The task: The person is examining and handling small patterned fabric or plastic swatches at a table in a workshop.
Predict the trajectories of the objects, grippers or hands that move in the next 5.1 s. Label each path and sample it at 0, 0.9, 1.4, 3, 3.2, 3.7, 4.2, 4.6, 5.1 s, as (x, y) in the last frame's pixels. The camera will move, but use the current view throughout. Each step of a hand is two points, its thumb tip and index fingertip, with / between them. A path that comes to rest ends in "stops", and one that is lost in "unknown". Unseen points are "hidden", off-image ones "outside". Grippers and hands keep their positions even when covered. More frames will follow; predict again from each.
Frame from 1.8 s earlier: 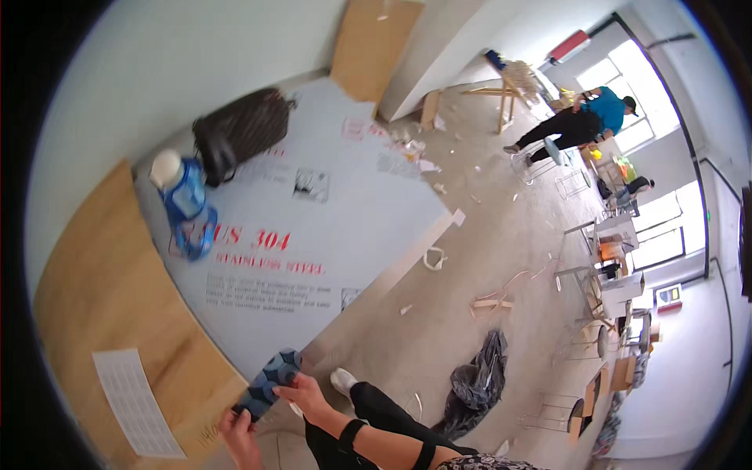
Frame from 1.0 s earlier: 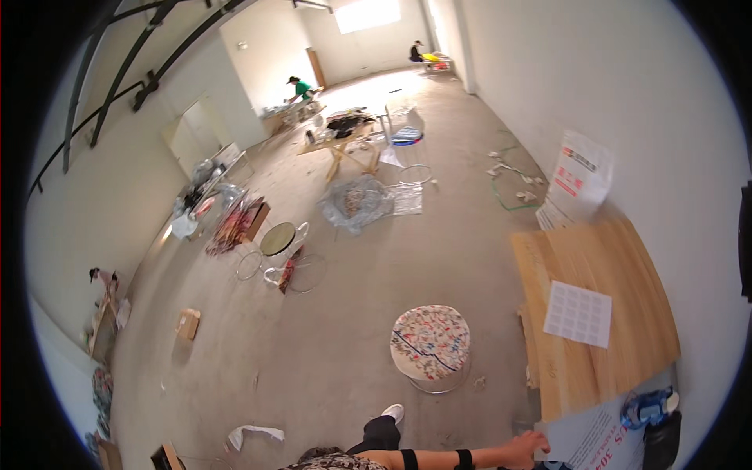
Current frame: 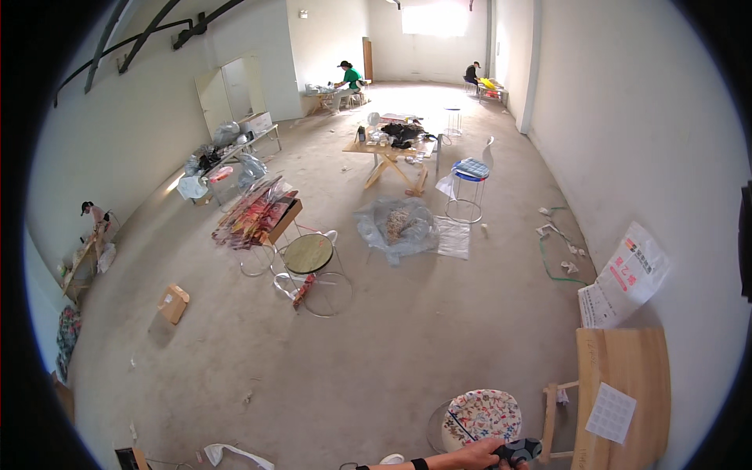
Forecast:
blue and black patterned sock: (515, 451) (457, 377) (427, 263) (342, 134) (344, 131) (359, 127) (380, 135) (390, 142) (407, 157)
left hand: (495, 455)/(500, 455) (445, 375)/(451, 375) (414, 262)/(416, 263) (337, 136)/(339, 135) (340, 131)/(342, 131) (354, 126)/(355, 126) (377, 134)/(377, 134) (389, 141)/(390, 141) (406, 156)/(406, 156)
right hand: (504, 461)/(501, 463) (449, 379)/(448, 377) (422, 270)/(427, 269) (341, 135)/(340, 136) (342, 132)/(342, 133) (356, 128)/(356, 129) (379, 135)/(378, 136) (391, 142)/(390, 143) (407, 163)/(407, 165)

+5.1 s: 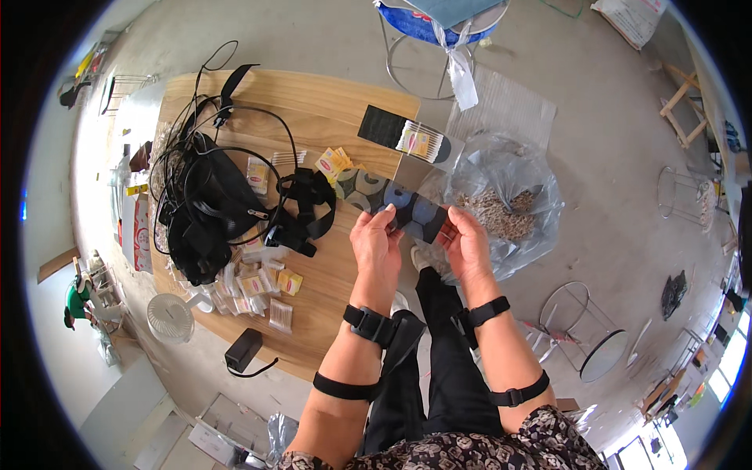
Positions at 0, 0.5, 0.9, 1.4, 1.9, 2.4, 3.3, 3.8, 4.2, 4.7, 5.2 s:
blue and black patterned sock: (394, 203) (403, 186) (416, 210) (400, 178) (396, 174) (396, 171) (391, 173) stops
left hand: (389, 208)/(382, 207) (403, 192)/(394, 193) (408, 211)/(407, 203) (357, 169)/(352, 163) (352, 161)/(346, 157) (353, 157)/(352, 142) (349, 160)/(348, 145) (349, 159)/(346, 146) (349, 160)/(346, 145) (348, 161)/(344, 148) (349, 157)/(342, 152)
right hand: (454, 210)/(449, 210) (464, 201)/(460, 201) (439, 201)/(443, 202) (422, 193)/(425, 200) (411, 186)/(416, 192) (407, 178)/(411, 181) (398, 174)/(410, 175) (397, 172)/(409, 172) stops

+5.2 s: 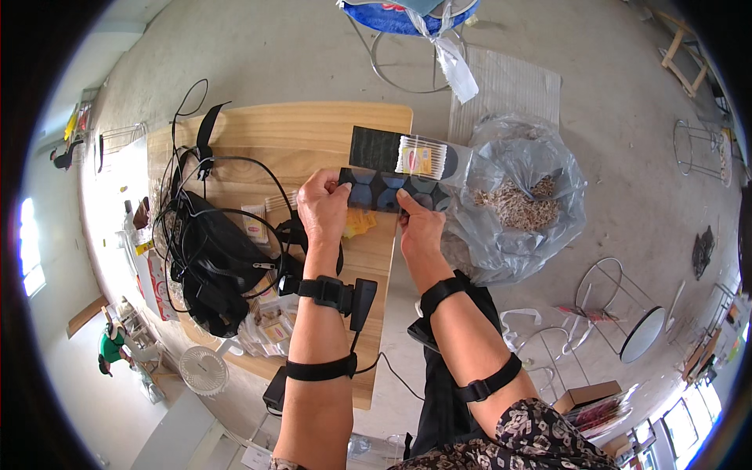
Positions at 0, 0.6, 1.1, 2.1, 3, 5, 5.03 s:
blue and black patterned sock: (394, 193) (396, 193) (392, 194) (391, 194) (416, 217) hidden hidden
left hand: (347, 187)/(339, 183) (349, 187)/(341, 183) (345, 188)/(337, 183) (345, 189)/(338, 185) (358, 215)/(351, 212) unknown
right hand: (400, 192)/(410, 194) (401, 193)/(413, 195) (398, 194)/(411, 190) (399, 197)/(410, 193) (428, 215)/(439, 216) unknown

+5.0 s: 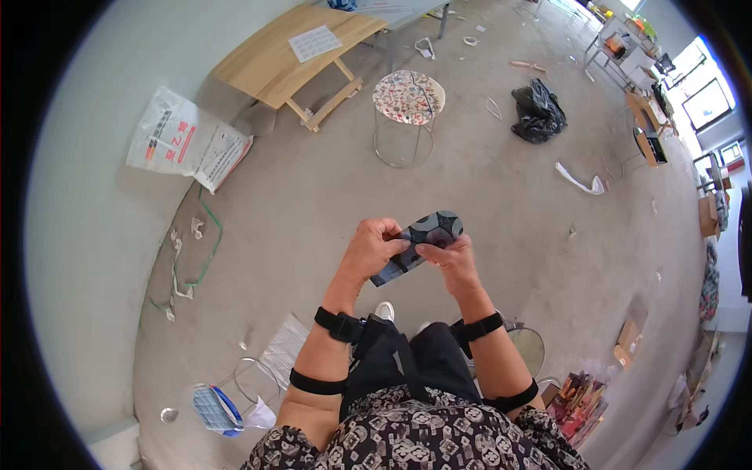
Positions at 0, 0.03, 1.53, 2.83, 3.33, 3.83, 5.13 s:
blue and black patterned sock: (416, 247) (418, 237) (457, 25) (391, 12) (379, 28) stops
left hand: (406, 246)/(403, 242) (408, 237)/(406, 234) (455, 24)/(453, 24) (385, 13)/(383, 15) (372, 29)/(370, 31) stops
right hand: (419, 247)/(425, 240) (423, 238)/(428, 232) (459, 24)/(461, 24) (394, 10)/(398, 10) (381, 28)/(384, 27) stops

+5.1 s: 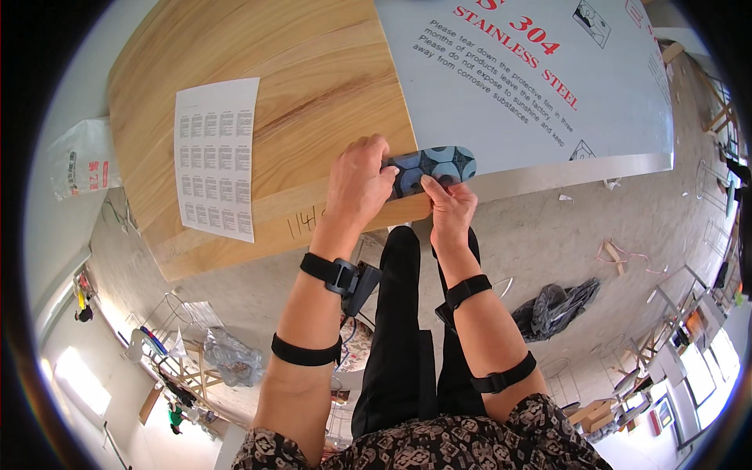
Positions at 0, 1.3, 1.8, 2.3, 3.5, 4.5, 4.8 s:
blue and black patterned sock: (421, 170) (408, 173) (414, 173) (416, 175) (268, 373) (195, 403) (186, 399)
left hand: (391, 168)/(382, 155) (366, 182)/(353, 166) (357, 183)/(347, 170) (363, 189)/(352, 174) (280, 404)/(274, 395) (201, 407)/(202, 405) (188, 403)/(189, 402)
right hand: (425, 179)/(431, 177) (423, 181)/(430, 183) (428, 178)/(435, 180) (431, 176)/(438, 185) (276, 376)/(281, 377) (193, 402)/(193, 402) (186, 398)/(185, 397)

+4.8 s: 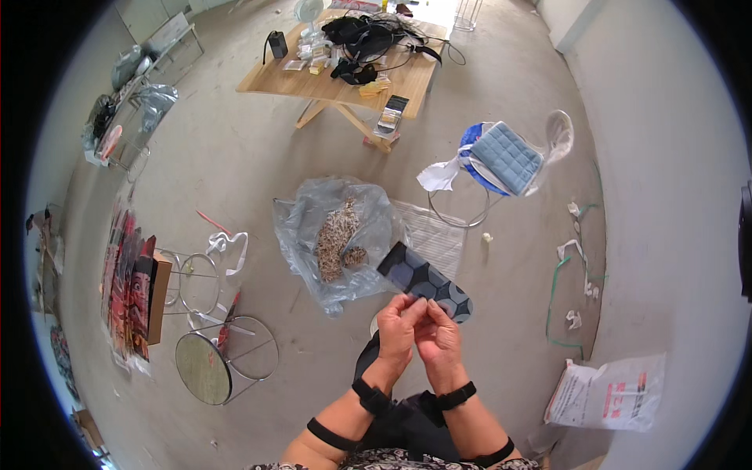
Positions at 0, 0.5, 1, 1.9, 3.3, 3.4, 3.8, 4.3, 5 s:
blue and black patterned sock: (424, 282) (423, 182) (416, 135) (412, 131) stops
left hand: (420, 301)/(419, 302) (415, 183)/(407, 188) (406, 150)/(404, 154) (403, 150)/(398, 151) (406, 147)/(403, 148) (407, 149)/(403, 149) (406, 149)/(403, 149) (406, 145)/(405, 148) (404, 157)/(401, 154)
right hand: (432, 305)/(435, 306) (428, 177)/(429, 179) (422, 134)/(431, 137) (416, 126)/(423, 126) stops

